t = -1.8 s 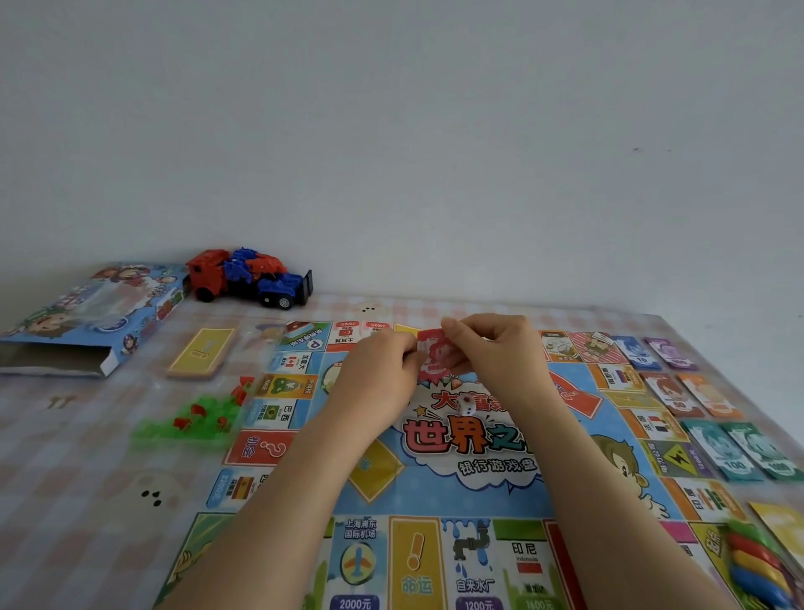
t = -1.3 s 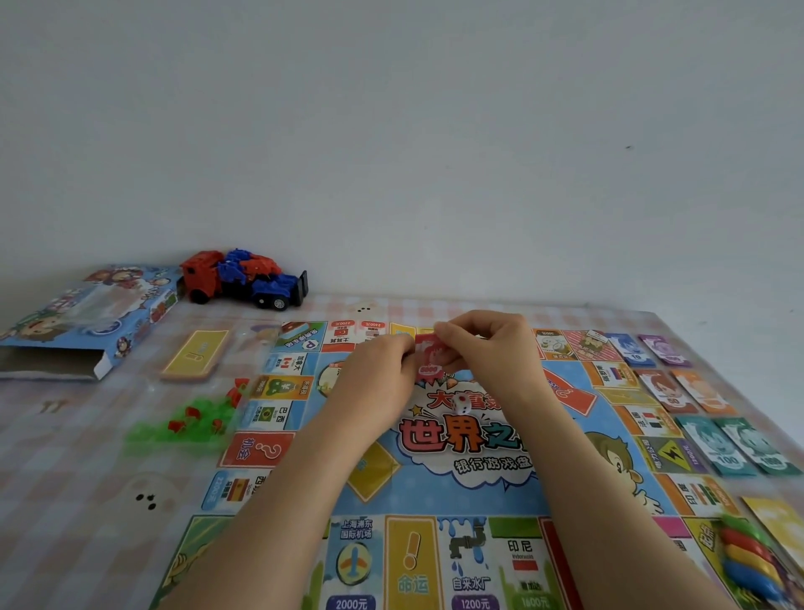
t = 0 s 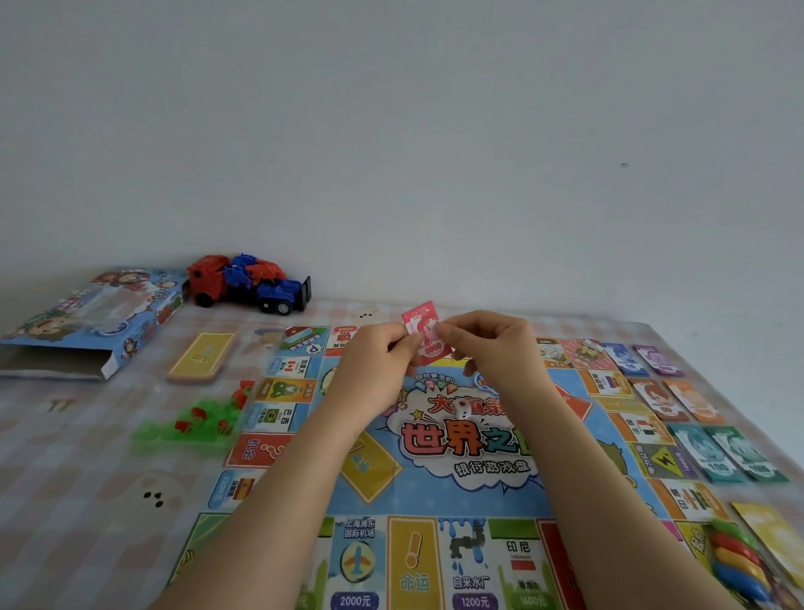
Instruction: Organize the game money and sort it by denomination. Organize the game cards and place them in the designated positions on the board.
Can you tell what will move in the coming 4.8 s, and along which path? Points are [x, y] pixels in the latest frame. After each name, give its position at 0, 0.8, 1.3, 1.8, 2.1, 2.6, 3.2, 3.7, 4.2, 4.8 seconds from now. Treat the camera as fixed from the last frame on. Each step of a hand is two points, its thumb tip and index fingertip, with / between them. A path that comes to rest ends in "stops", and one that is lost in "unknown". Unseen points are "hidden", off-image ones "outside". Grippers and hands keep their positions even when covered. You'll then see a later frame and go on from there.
stack of red play money: [426, 332] [728, 390] outside outside outside outside outside stops
clear bag of green and red pieces: [203, 416] [203, 416] [203, 416] [203, 416] [203, 416] [203, 416] [203, 416] [203, 416] [203, 416] [225, 407]
left hand: [419, 329]/[420, 360] [669, 350]/[664, 354] outside outside [801, 523]/[803, 506] outside/[803, 506] [734, 468]/[751, 424] [506, 421]/[511, 372] [272, 403]/[283, 356] [167, 389]/[165, 352]
right hand: [435, 325]/[437, 330] [736, 385]/[742, 395] outside outside outside outside outside [565, 416]/[554, 428] [334, 426]/[317, 413] [234, 401]/[257, 368]

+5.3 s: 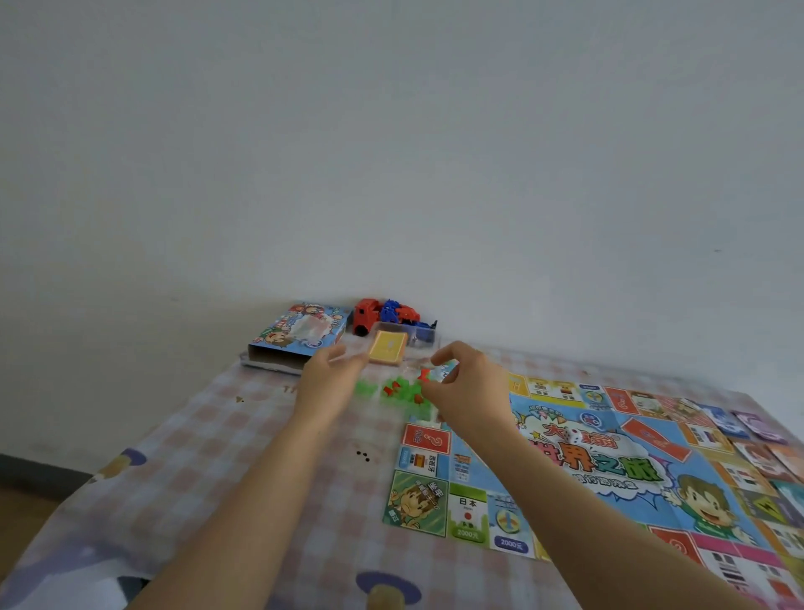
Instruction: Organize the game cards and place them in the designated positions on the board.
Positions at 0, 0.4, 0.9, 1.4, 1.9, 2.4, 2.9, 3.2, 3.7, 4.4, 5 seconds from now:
clear bag of green and red pieces: [394, 381] [447, 402] [522, 449] [517, 456] [506, 459] [502, 449] [392, 417] [336, 445] [328, 450] [318, 453] [318, 453]
stack of yellow cards: [388, 346] [426, 368] [511, 390] [507, 389] [493, 386] [480, 375] [426, 346] [382, 363] [386, 369] [497, 358] [510, 376]
left hand: [365, 352]/[347, 344] [430, 372]/[439, 376] [517, 393]/[530, 409] [507, 386]/[518, 406] [494, 382]/[500, 402] [479, 387]/[485, 396] [372, 377]/[374, 372] [326, 404]/[322, 397] [305, 382]/[307, 368] [444, 351]/[443, 348] [498, 361]/[510, 374]
right hand: [428, 383]/[430, 361] [505, 382]/[501, 374] [540, 380]/[518, 368] [506, 395]/[504, 382] [485, 395]/[483, 369] [505, 369]/[481, 365] [444, 338]/[424, 326] [399, 356]/[377, 339] [399, 362]/[380, 345] [521, 358]/[502, 343] [532, 398]/[505, 361]

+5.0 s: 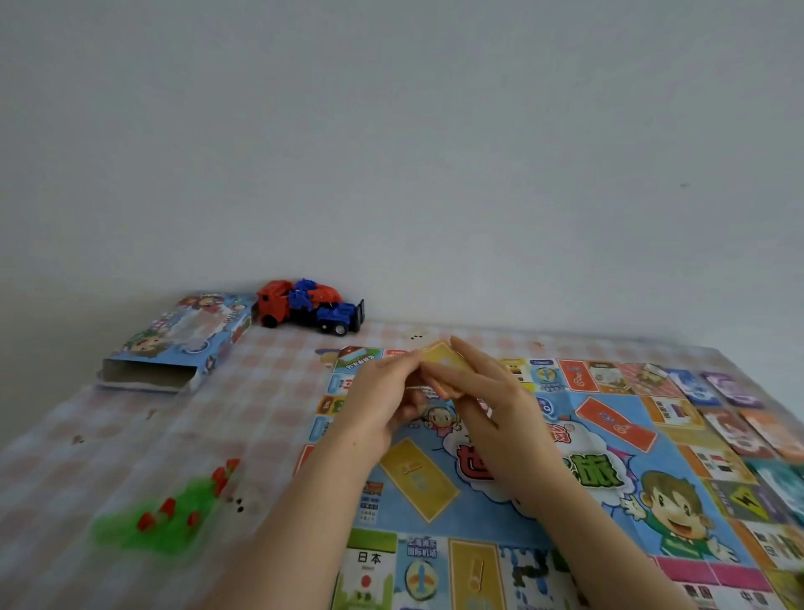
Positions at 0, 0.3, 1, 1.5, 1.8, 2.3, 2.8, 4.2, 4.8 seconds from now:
stack of yellow cards: [442, 362] [449, 380] [461, 380] [476, 383] [477, 384] [482, 404] [486, 414] [487, 406] [486, 401]
left hand: [421, 350]/[434, 365] [434, 349]/[445, 369] [460, 382]/[466, 377] [480, 401]/[489, 386] [481, 396]/[480, 379] [491, 418]/[487, 394] [498, 428]/[496, 398] [487, 413]/[478, 379] [485, 404]/[473, 373]
right hand: [462, 393]/[423, 352] [483, 376]/[478, 344] [518, 357]/[506, 367] [487, 375]/[489, 377] [488, 374]/[496, 384] [496, 361]/[494, 374] [487, 357]/[496, 379] [501, 364]/[497, 367] [494, 361]/[502, 376]

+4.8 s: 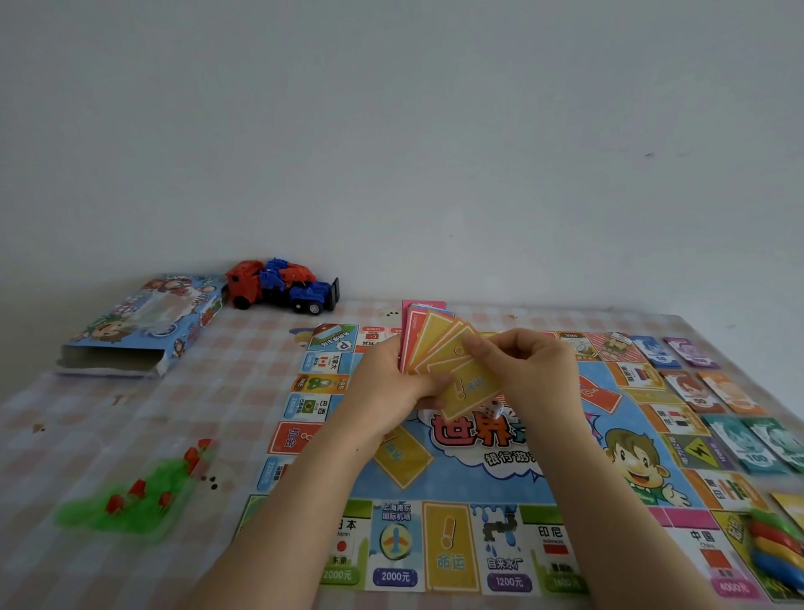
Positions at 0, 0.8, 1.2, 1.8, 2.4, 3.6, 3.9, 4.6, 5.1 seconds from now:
stack of yellow cards: [460, 371] [463, 375] [462, 373] [450, 376] [462, 350] [439, 389] [439, 391] [390, 441] [389, 445]
stack of red question-mark cards: [413, 335] [427, 337] [425, 334] [411, 340] [406, 362] hidden hidden [397, 366] [397, 366]
left hand: [459, 374]/[447, 344] [469, 382]/[459, 351] [463, 374]/[450, 345] [438, 361]/[433, 346] [401, 340]/[379, 307] [420, 346]/[435, 360] [415, 348]/[432, 355] [381, 402]/[381, 402] [386, 405]/[386, 405]
right hand: [466, 331]/[475, 346] [466, 328]/[469, 344] [473, 324]/[472, 342] [460, 368]/[448, 328] [479, 344]/[474, 297] [451, 373]/[437, 365] [450, 372]/[437, 368] [404, 428]/[402, 414] [385, 443]/[399, 410]

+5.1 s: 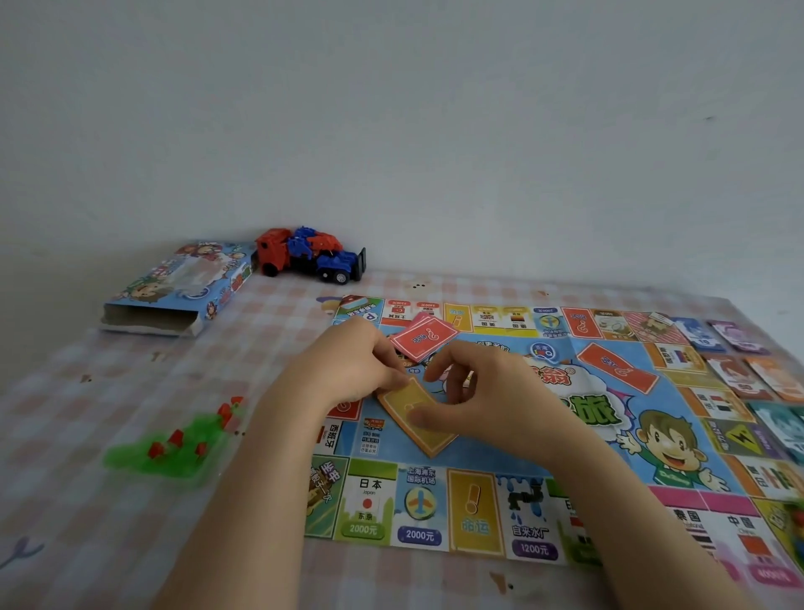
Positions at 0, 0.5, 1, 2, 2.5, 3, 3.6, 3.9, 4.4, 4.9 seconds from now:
stack of red question-mark cards: [423, 337] [423, 337] [433, 330] [474, 320] [481, 325] [480, 328] [479, 332] [478, 332] [482, 337] [489, 331]
stack of multicolored property cards: hidden hidden hidden [468, 266] [455, 269] [440, 270] [433, 285] [428, 287] [430, 288] [412, 303]
left hand: [411, 376]/[411, 376] [402, 329]/[392, 332] [443, 353]/[414, 332] [485, 333]/[476, 312] [491, 315]/[471, 307] [487, 311]/[459, 302] [475, 305]/[455, 302] [479, 317]/[452, 302] [466, 302]/[452, 300] [416, 308]/[411, 319]
right hand: [410, 412]/[425, 381] [436, 349]/[448, 348] [466, 329]/[464, 341] [494, 293]/[493, 306] [497, 295]/[495, 308] [493, 295]/[492, 305] [491, 302]/[489, 311] [485, 302]/[487, 310] [489, 305]/[489, 310] [504, 304]/[504, 309]

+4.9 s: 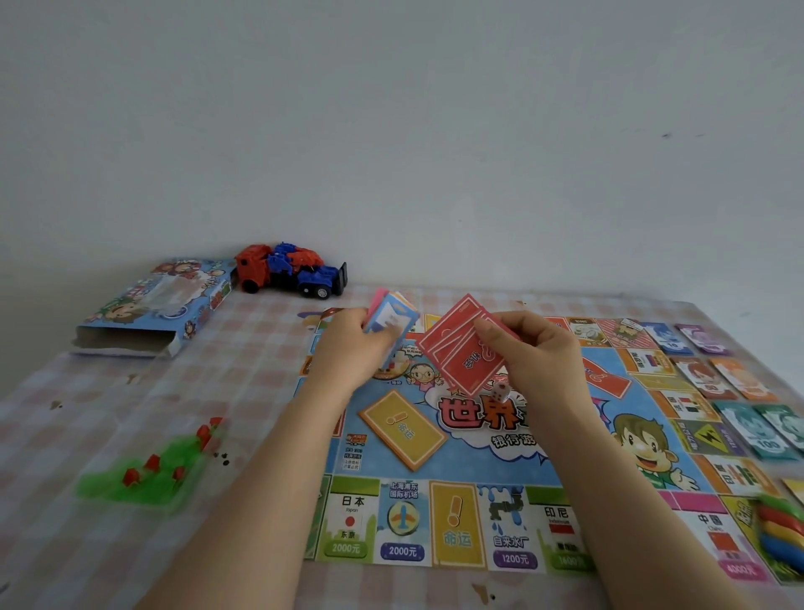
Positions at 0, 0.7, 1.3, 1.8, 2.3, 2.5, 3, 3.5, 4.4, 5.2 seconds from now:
stack of red question-mark cards: [466, 345] [455, 344] [456, 367] [456, 367] [447, 343] [446, 346] [450, 334] [449, 339] [596, 347] [589, 371]
stack of multicolored property cards: [392, 318] hidden hidden hidden hidden hidden hidden hidden [359, 357] [359, 357]
left hand: [396, 322]/[391, 334] [445, 352]/[447, 335] [445, 335]/[446, 337] [448, 343]/[449, 337] [423, 333]/[421, 332] [425, 333]/[423, 331] [424, 320]/[424, 327] [420, 324]/[419, 327] [484, 309]/[488, 307] [545, 358]/[566, 346]
right hand: [480, 317]/[480, 322] [473, 323]/[476, 319] [471, 333]/[469, 341] [469, 335]/[468, 343] [459, 362]/[450, 304] [455, 359]/[450, 310] [451, 354]/[464, 304] [444, 364]/[458, 305] [585, 365]/[596, 340] [575, 381]/[601, 355]

